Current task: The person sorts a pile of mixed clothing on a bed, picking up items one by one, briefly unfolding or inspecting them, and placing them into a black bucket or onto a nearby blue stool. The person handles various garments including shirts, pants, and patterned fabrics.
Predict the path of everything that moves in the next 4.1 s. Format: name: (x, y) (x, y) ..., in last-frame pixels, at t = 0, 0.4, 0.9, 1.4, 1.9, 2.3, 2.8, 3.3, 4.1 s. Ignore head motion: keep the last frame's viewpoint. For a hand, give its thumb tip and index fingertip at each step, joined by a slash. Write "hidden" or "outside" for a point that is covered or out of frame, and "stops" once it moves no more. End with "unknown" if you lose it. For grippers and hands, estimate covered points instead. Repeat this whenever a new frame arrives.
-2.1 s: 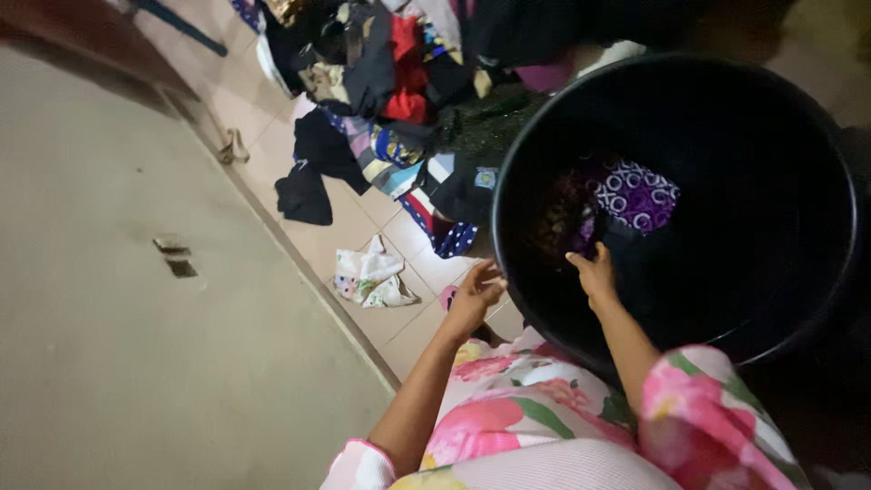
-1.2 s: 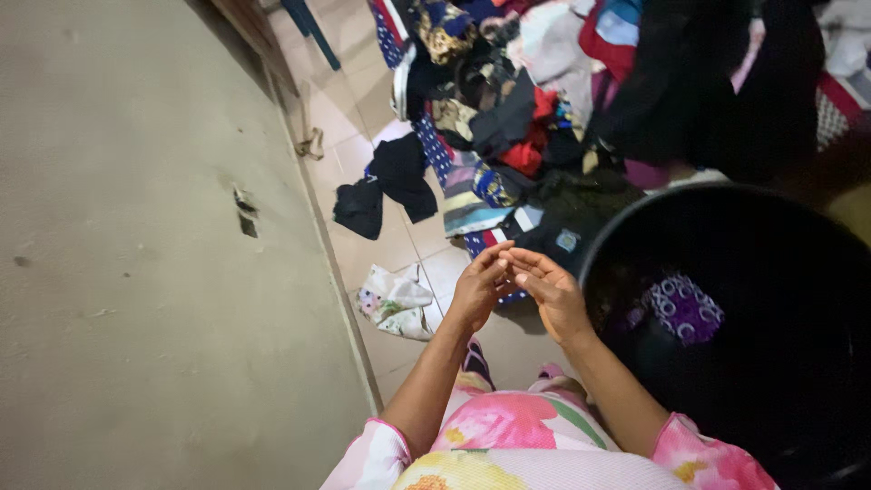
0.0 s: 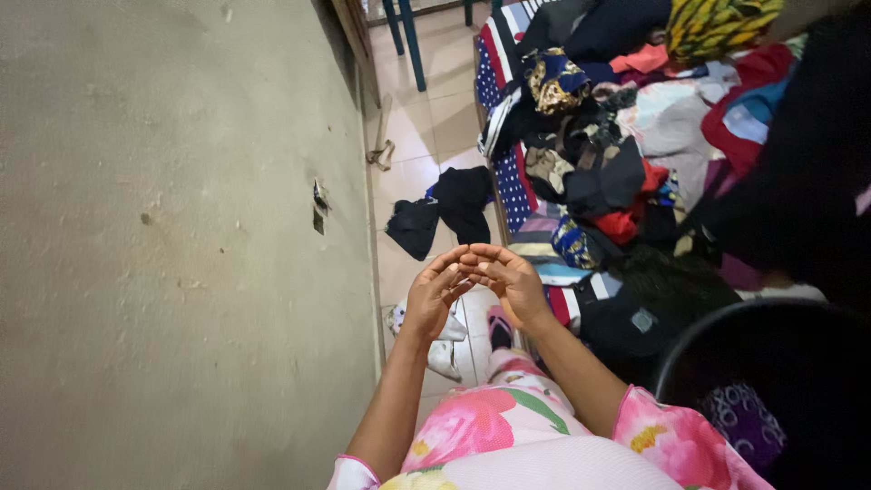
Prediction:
navy blue garment: (615, 27) (615, 27) (615, 27) (615, 27) (615, 27) (615, 27) (615, 27) (611, 34) outside
left hand: (455, 265)/(465, 250) (462, 194)/(471, 182) (467, 139)/(475, 132) (467, 81)/(479, 78) (469, 39)/(482, 40) (465, 27)/(477, 28) (512, 15)/(521, 18) (522, 6)/(529, 11) outside
right hand: (486, 263)/(474, 249) (491, 187)/(480, 181) (493, 129)/(483, 128) (494, 82)/(486, 79) (494, 50)/(488, 47) (488, 36)/(482, 35) (540, 35)/(541, 36) (590, 59)/(630, 61) outside

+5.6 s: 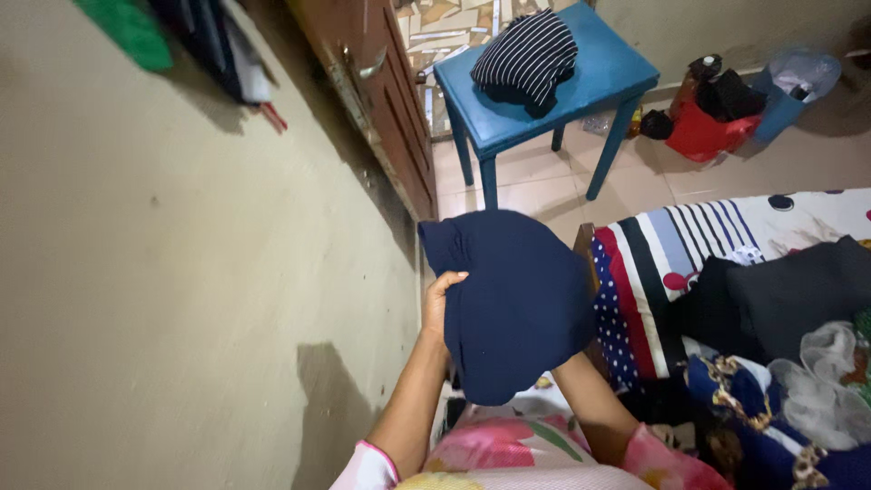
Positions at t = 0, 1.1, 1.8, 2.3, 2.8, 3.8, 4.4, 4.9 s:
navy blue garment: (509, 302) (585, 85) outside (517, 39) (512, 14) outside stops
left hand: (463, 275)/(479, 276) (553, 57)/(566, 60) outside (475, 66)/(464, 63) (507, 22)/(497, 8) outside (659, 52)/(675, 62) (733, 188)/(745, 198)
right hand: (538, 283)/(517, 285) (621, 103)/(606, 116) (586, 47)/(578, 62) (516, 20)/(534, 4) (505, 31)/outside (529, 13)/outside (655, 68)/(681, 59) (739, 211)/(755, 203)

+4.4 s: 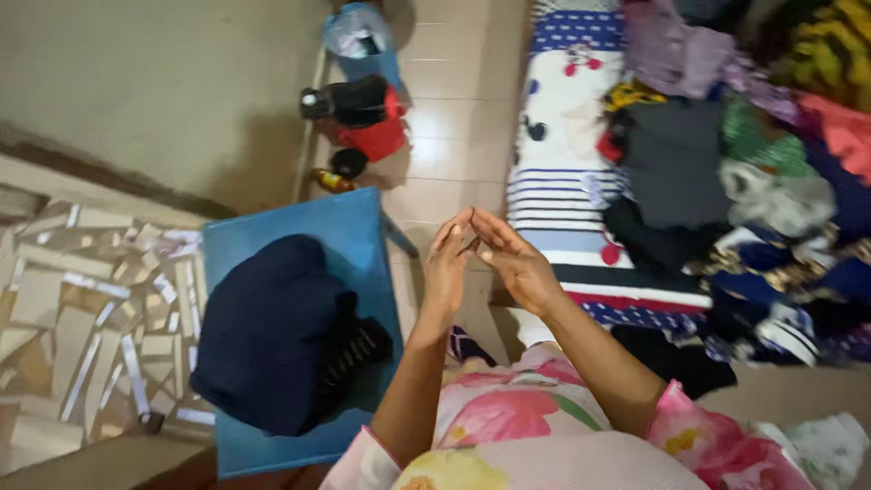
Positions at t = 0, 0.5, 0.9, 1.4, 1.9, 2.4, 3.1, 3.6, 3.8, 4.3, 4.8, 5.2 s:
gray garment with blue floral fabric: (676, 161) (676, 161) (676, 161) (676, 161) (676, 161) (680, 129) outside outside outside outside outside outside
left hand: (455, 226)/(469, 211) (660, 243)/(669, 233) (776, 262)/(789, 255) (781, 260)/(791, 252) (666, 221)/(653, 206) (657, 190)/(647, 190) outside outside outside outside outside outside
right hand: (487, 253)/(479, 213) (708, 266)/(691, 237) (839, 295)/(817, 263) (835, 285)/(820, 260) (732, 241)/(727, 225) (731, 232)/(723, 220) outside/(840, 264) outside outside outside outside outside

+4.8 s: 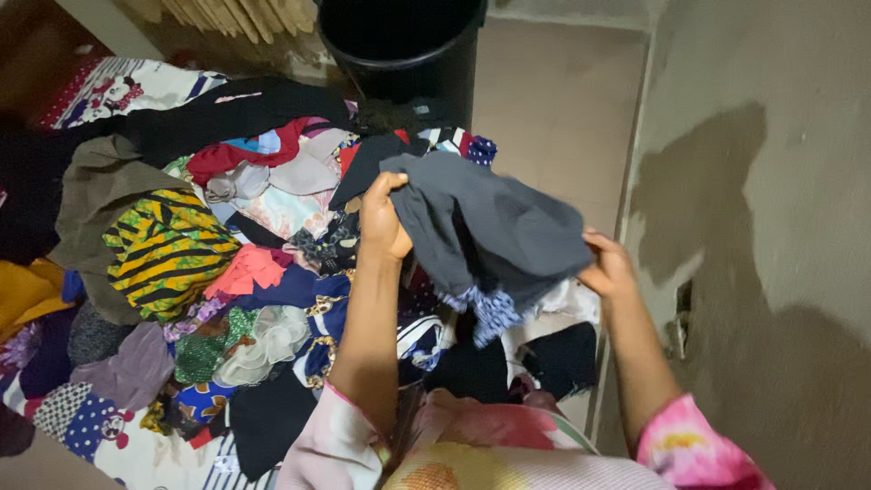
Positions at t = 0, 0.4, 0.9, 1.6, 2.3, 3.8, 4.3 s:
gray garment with blue floral fabric: (490, 234) (563, 193) (612, 130) (580, 71) (495, 57) (440, 46) (425, 107)
left hand: (401, 174)/(412, 167) (489, 127)/(496, 125) (511, 48)/(519, 54) (419, 46)/(429, 65) (406, 39)/(398, 42) (295, 163)/(303, 173) (271, 238)/(279, 237)
right hand: (590, 235)/(580, 226) (586, 230)/(574, 230) (682, 154)/(654, 167) (736, 44)/(723, 32) (575, 95)/(561, 98) outside (411, 60)/(398, 55)

